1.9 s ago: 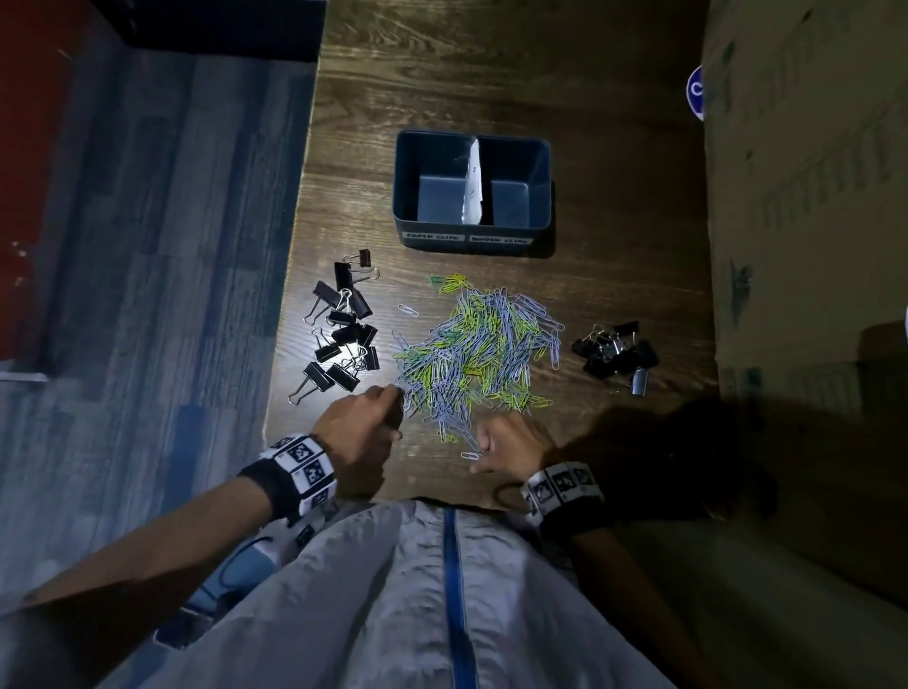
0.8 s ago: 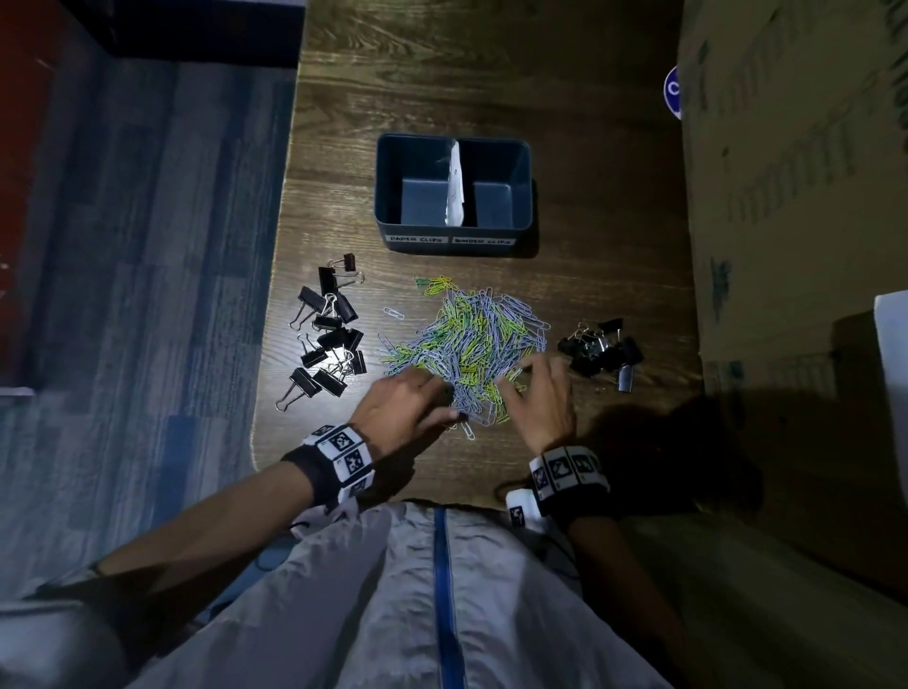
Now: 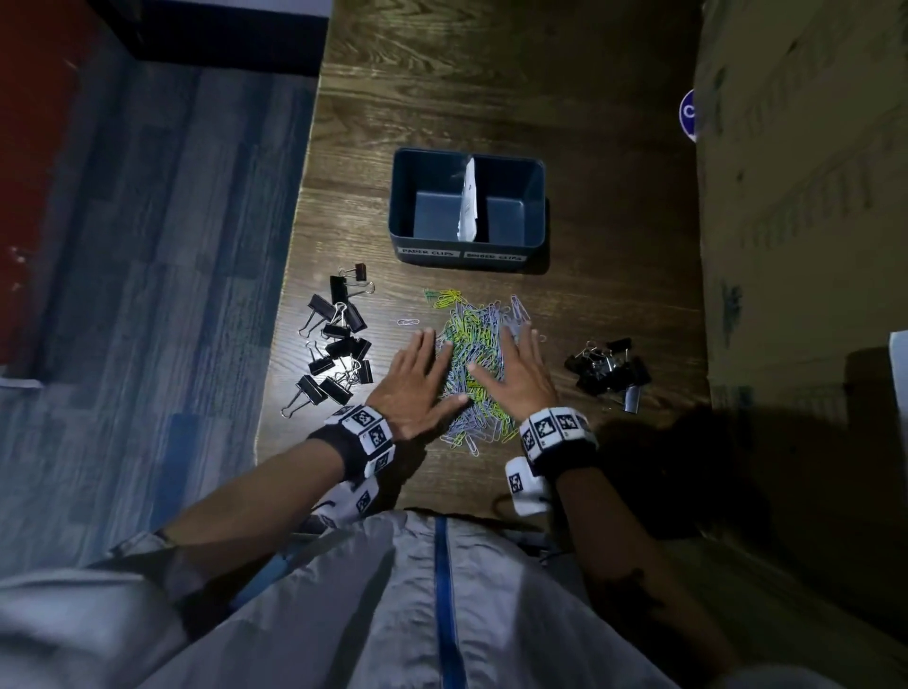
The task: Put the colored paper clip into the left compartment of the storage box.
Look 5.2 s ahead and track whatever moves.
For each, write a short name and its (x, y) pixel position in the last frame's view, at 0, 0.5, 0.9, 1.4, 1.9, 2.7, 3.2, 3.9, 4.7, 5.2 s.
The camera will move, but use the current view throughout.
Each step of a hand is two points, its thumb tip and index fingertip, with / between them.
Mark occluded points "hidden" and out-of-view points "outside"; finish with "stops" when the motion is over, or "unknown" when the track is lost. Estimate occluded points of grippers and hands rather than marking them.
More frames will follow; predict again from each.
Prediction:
pile of colored paper clips: (474, 362) (475, 375) (471, 395) (480, 393) (469, 383) stops
small bunch of colored paper clips: hidden hidden hidden hidden hidden hidden (441, 336) (426, 222) hidden hidden
small bunch of colored paper clips: hidden hidden hidden hidden hidden hidden (497, 347) (466, 209) hidden hidden
left hand: (468, 396)/(451, 340) (479, 344)/(451, 295) (462, 388)/(462, 345) (479, 402)/(480, 352) (433, 423)/(443, 365) (439, 391)/(447, 363) (426, 343)/(446, 341) (414, 230)/(423, 220) (430, 400)/(455, 338) (428, 364)/(443, 363)
right hand: (469, 365)/(506, 324) (474, 327)/(507, 293) (461, 371)/(475, 333) (491, 412)/(522, 367) (475, 435)/(500, 379) (497, 392)/(487, 357) (490, 360)/(492, 356) (465, 214)/(465, 213) (477, 404)/(475, 337) (495, 376)/(491, 360)

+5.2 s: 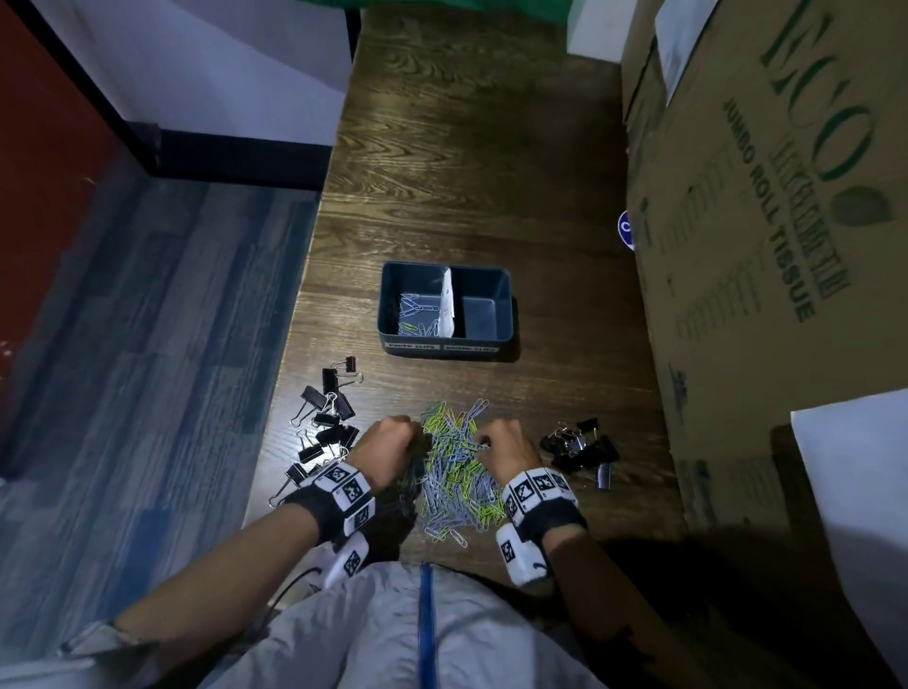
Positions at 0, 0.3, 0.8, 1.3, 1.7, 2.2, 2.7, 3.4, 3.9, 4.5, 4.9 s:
small bunch of colored paper clips: (420, 430) (424, 406) (417, 294) hidden hidden hidden hidden hidden hidden hidden hidden
small bunch of colored paper clips: (478, 439) (481, 427) (468, 377) (442, 290) hidden hidden hidden hidden hidden hidden hidden
small bunch of colored paper clips: hidden hidden hidden hidden hidden hidden (418, 439) (418, 298) hidden hidden hidden
small bunch of colored paper clips: hidden hidden hidden hidden hidden hidden (475, 443) (472, 393) (441, 299) hidden hidden
left hand: (412, 449)/(426, 446) (418, 412)/(427, 411) (421, 303)/(424, 285) (398, 414)/(403, 401) (379, 462)/(390, 433) (431, 491)/(429, 427) (410, 451)/(422, 442) (419, 308)/(418, 284) (383, 413)/(402, 403) (390, 514)/(389, 449) (419, 488)/(414, 433)
right hand: (475, 457)/(471, 442) (487, 440)/(477, 437) (482, 370)/(473, 364) (440, 296)/(438, 278) (450, 446)/(450, 394) (462, 481)/(470, 417) (487, 451)/(475, 450) (475, 390)/(474, 392) (451, 308)/(437, 300) (501, 535)/(507, 471) (469, 500)/(475, 443)

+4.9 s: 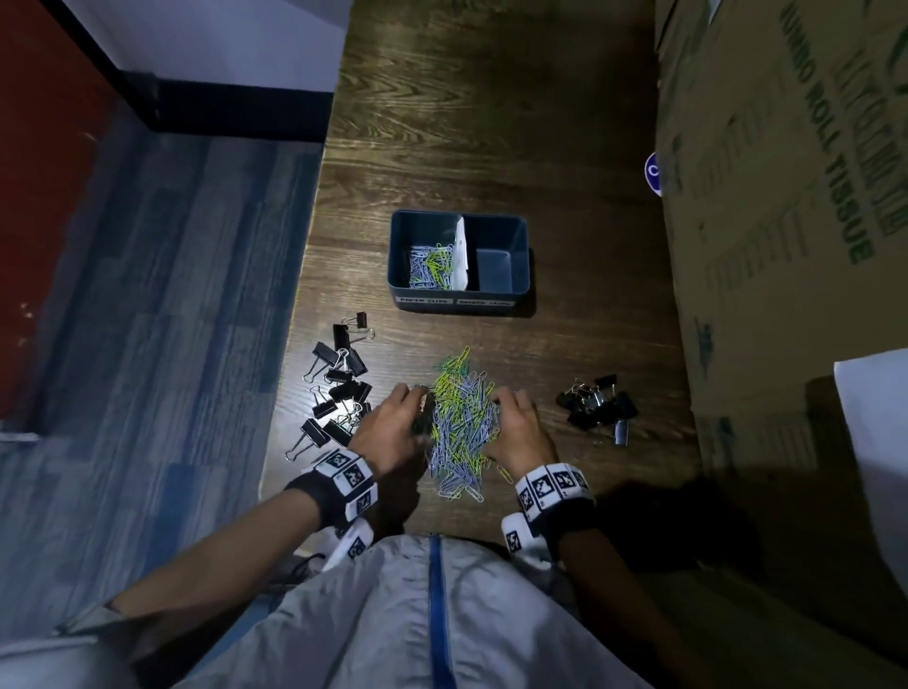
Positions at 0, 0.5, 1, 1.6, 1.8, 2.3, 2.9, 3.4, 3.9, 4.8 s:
small bunch of colored paper clips: hidden hidden (496, 381) (457, 224) (444, 224) hidden hidden hidden hidden hidden
small bunch of colored paper clips: hidden hidden hidden hidden hidden hidden hidden (438, 326) (418, 258) hidden
small bunch of colored paper clips: hidden hidden hidden hidden hidden hidden hidden (485, 398) (455, 308) hidden
left hand: (433, 443)/(428, 389) (432, 429)/(447, 399) (432, 358)/(440, 353) (398, 280)/(417, 270) (408, 360)/(419, 346) (469, 433)/(465, 375) (432, 410)/(446, 401) (436, 334)/(440, 328) (409, 267)/(421, 253) (411, 447)/(421, 406)
right hand: (484, 455)/(490, 399) (481, 433)/(466, 402) (487, 390)/(484, 394) (449, 225)/(447, 226) (432, 232)/(433, 207) (476, 407)/(474, 351) (489, 419)/(468, 401) (496, 397)/(488, 401) (472, 300)/(465, 302) (497, 481)/(501, 433)

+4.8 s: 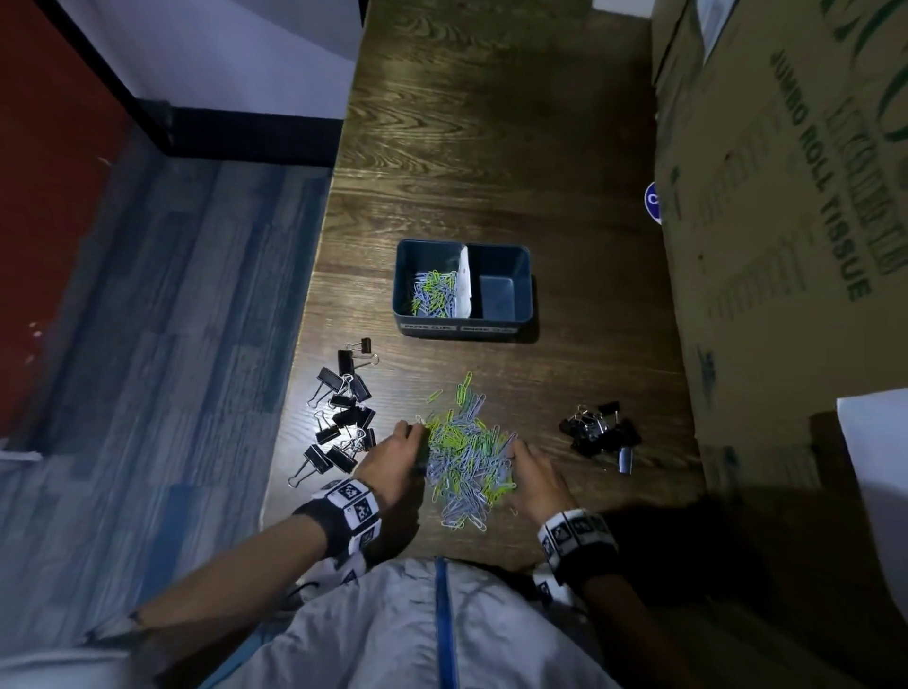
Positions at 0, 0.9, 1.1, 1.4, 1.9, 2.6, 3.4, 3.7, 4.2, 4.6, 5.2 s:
small bunch of colored paper clips: hidden (436, 423) (441, 415) (440, 306) hidden hidden hidden hidden hidden hidden hidden
small bunch of colored paper clips: hidden (492, 433) (502, 431) (506, 409) (456, 279) hidden hidden hidden hidden hidden hidden
left hand: (413, 474)/(424, 432) (429, 447)/(441, 434) (428, 422)/(438, 423) (445, 314)/(445, 313) (411, 299)/(418, 293) (478, 427)/(477, 373) (408, 493)/(418, 444) (424, 467)/(440, 431) (450, 489)/(435, 488) (456, 518)/(432, 502) (442, 499)/(429, 417)
right hand: (500, 509)/(504, 461) (490, 443)/(484, 418) (499, 440)/(496, 422) (498, 418)/(496, 407) (449, 291)/(449, 283) (511, 449)/(520, 410) (502, 524)/(500, 449) (496, 481)/(484, 435) (459, 492)/(483, 491) (466, 536)/(492, 520) (486, 512)/(493, 420)

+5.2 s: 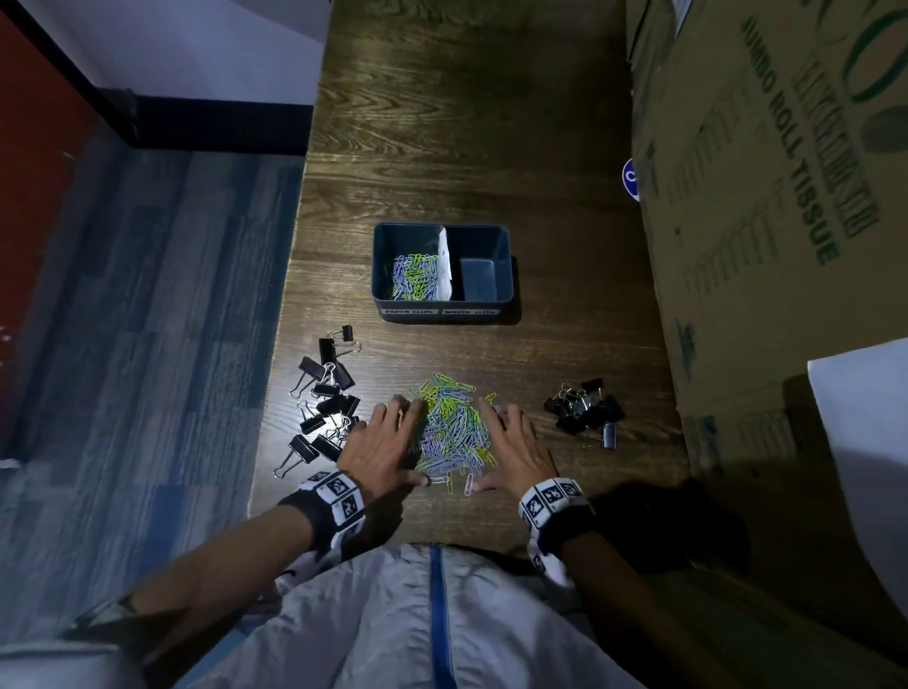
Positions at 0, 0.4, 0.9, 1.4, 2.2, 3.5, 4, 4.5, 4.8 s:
small bunch of colored paper clips: hidden hidden (424, 384) (421, 256) hidden hidden hidden hidden hidden
small bunch of colored paper clips: hidden hidden (497, 410) (466, 328) hidden hidden hidden hidden hidden
small bunch of colored paper clips: hidden hidden hidden hidden hidden (478, 380) (421, 242) hidden hidden
left hand: (430, 482)/(414, 401) (414, 437)/(432, 411) (420, 385)/(429, 385) (424, 258)/(420, 242) (431, 446)/(438, 386) (417, 258)/(414, 251) (403, 384)/(401, 382) (398, 457)/(400, 414) (407, 460)/(417, 424)
right hand: (475, 492)/(478, 401) (484, 444)/(469, 407) (497, 417)/(489, 404) (463, 331)/(460, 322) (463, 445)/(461, 383) (475, 380)/(473, 376) (424, 244)/(420, 231) (490, 420)/(487, 380) (501, 463)/(476, 413)

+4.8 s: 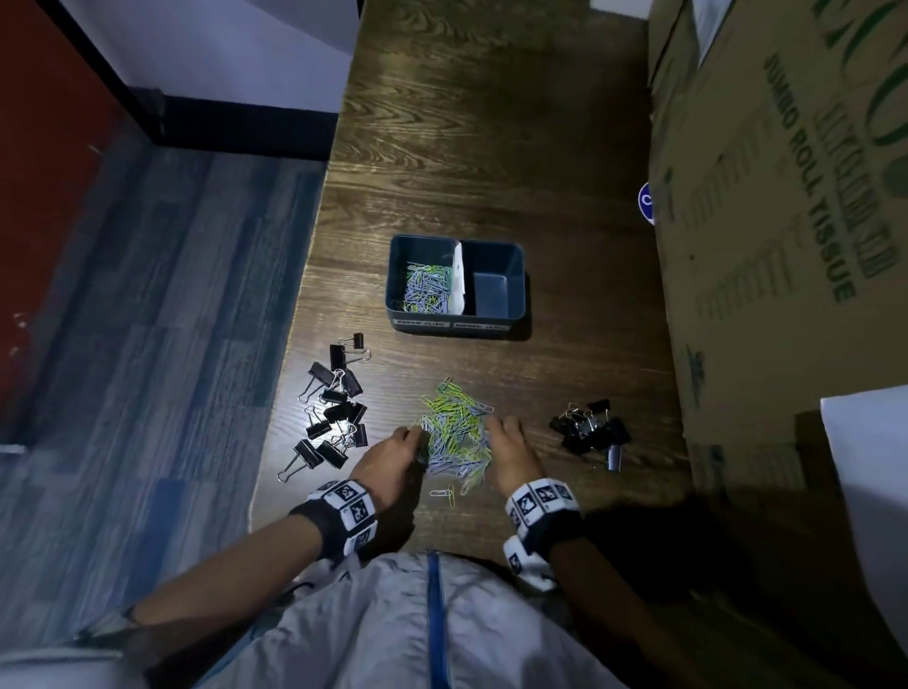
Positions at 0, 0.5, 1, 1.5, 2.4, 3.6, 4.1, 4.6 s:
small bunch of colored paper clips: hidden hidden hidden (492, 419) (450, 244) hidden hidden hidden
left hand: (411, 472)/(422, 436) (453, 473)/(456, 384) (429, 435)/(444, 418) (423, 396)/(435, 396) (396, 377)/(415, 365) (424, 479)/(399, 442) (438, 476)/(420, 433) (412, 444)/(428, 418)
right hand: (504, 479)/(482, 428) (461, 491)/(488, 407) (485, 447)/(472, 412) (496, 424)/(489, 423) (443, 258)/(443, 235) (486, 482)/(512, 442) (456, 478)/(474, 421) (474, 453)/(460, 416)

